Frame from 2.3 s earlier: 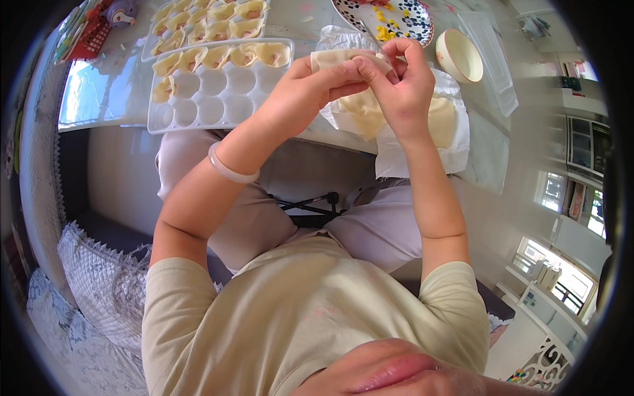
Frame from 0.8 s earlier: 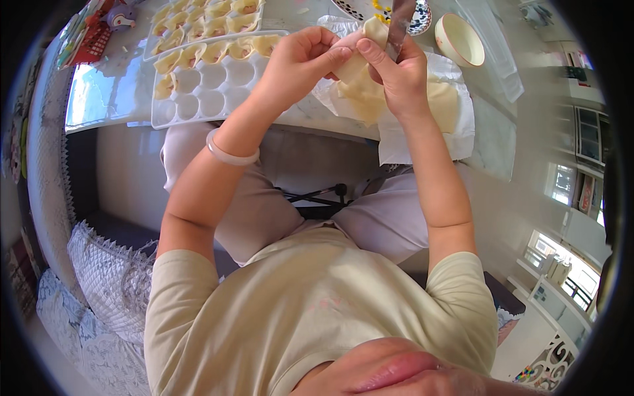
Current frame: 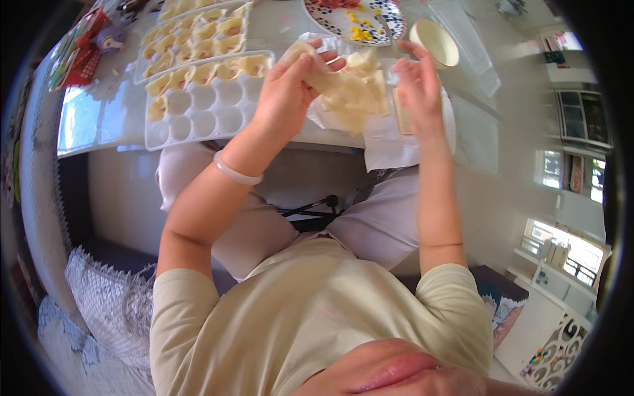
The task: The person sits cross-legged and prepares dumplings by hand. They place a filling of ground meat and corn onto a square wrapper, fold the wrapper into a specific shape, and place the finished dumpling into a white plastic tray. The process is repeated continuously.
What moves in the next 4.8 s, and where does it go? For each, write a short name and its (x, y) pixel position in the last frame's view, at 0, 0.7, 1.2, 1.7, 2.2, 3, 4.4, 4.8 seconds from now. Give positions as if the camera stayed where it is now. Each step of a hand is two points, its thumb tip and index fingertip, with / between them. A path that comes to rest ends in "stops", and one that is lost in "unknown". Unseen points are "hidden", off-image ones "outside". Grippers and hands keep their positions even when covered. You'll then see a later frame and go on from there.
folded dumpling: (308, 65) (325, 76) (323, 70) (307, 59) (317, 63) (317, 59) (187, 95) (174, 100)
metal table knife: (390, 38) (458, 41) (353, 43) (365, 48) (310, 50) (316, 47) (354, 76) (436, 67)
left hand: (306, 52)/(320, 43) (323, 66)/(335, 59) (315, 61)/(335, 54) (303, 55)/(317, 40) (316, 65)/(328, 62) (315, 61)/(329, 60) (177, 91)/(178, 87) (175, 96)/(169, 86)
right hand: (397, 62)/(397, 54) (466, 51)/(462, 45) (365, 60)/(367, 43) (328, 62)/(343, 69) (329, 67)/(326, 59) (330, 65)/(330, 58) (329, 80)/(332, 67) (425, 79)/(428, 79)

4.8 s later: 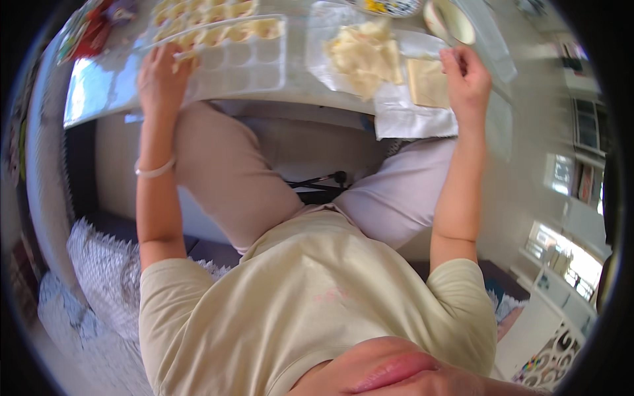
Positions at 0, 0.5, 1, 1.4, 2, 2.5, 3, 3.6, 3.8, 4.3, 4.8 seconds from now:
metal table knife: (451, 42) (439, 85) (434, 51) outside outside (320, 21) (413, 12) outside outside outside outside
pale dumpling wrapper: hidden (425, 83) (368, 65) (325, 37) (318, 22) (313, 15) (302, 14) stops
dab of ground meat: hidden hidden hidden hidden outside (306, 14) stops
left hand: (186, 59)/(179, 49) (362, 97)/(369, 81) (362, 34)/(384, 42) (310, 13)/(335, 16) (298, 2)/(319, 1) (282, 0)/outside outside stops
right hand: (440, 52)/(443, 53) (424, 81)/(427, 82) (419, 42)/(413, 32) outside outside (357, 46)/(337, 28) (427, 13)/(426, 12) outside/(395, 3) outside outside/(390, 4) outside

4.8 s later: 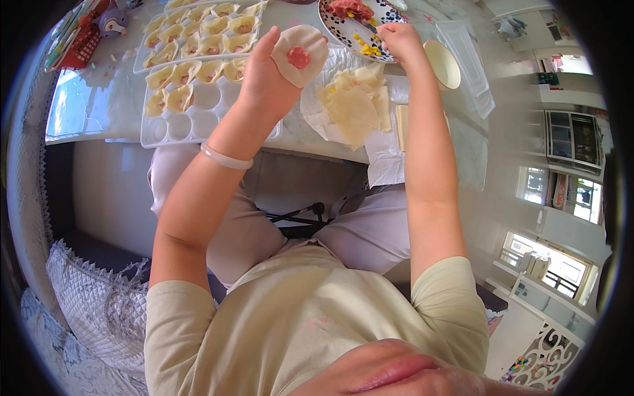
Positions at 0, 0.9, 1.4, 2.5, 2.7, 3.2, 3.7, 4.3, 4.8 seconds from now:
metal table knife: (369, 27) (363, 25) (310, 63) (398, 68) (457, 89) (419, 104) (416, 95) (419, 122) (507, 124)
pale dumpling wrapper: (299, 55) (299, 55) (303, 51) (321, 64) (329, 77) (359, 101) (340, 95) (348, 103) (348, 103)
pale dumpling wrapper: (404, 127) (404, 127) (404, 127) (404, 127) (404, 127) (404, 127) (404, 127) (415, 127) (465, 120)
dab of ground meat: (298, 57) (298, 57) (296, 54) (318, 65) (327, 78) (357, 102) (338, 94) (348, 101) (348, 101)
small scoop of corn kernels: (352, 15) (341, 10) (290, 56) (317, 69) (325, 83) (355, 106) (336, 99) (346, 105) (346, 105)
left hand: (276, 29)/(306, 27) (275, 29)/(303, 30) (270, 35)/(306, 29) (296, 42)/(327, 42) (315, 54)/(344, 58) (356, 81)/(390, 91) (328, 59)/(334, 55) (398, 149)/(400, 143) (402, 161)/(411, 145)
right hand: (376, 28)/(376, 31) (377, 33)/(370, 30) (343, 95)/(324, 72) (402, 94)/(397, 84) (446, 104)/(444, 98) (405, 117)/(403, 107) (399, 111)/(400, 105) (414, 137)/(413, 137) (488, 119)/(485, 128)

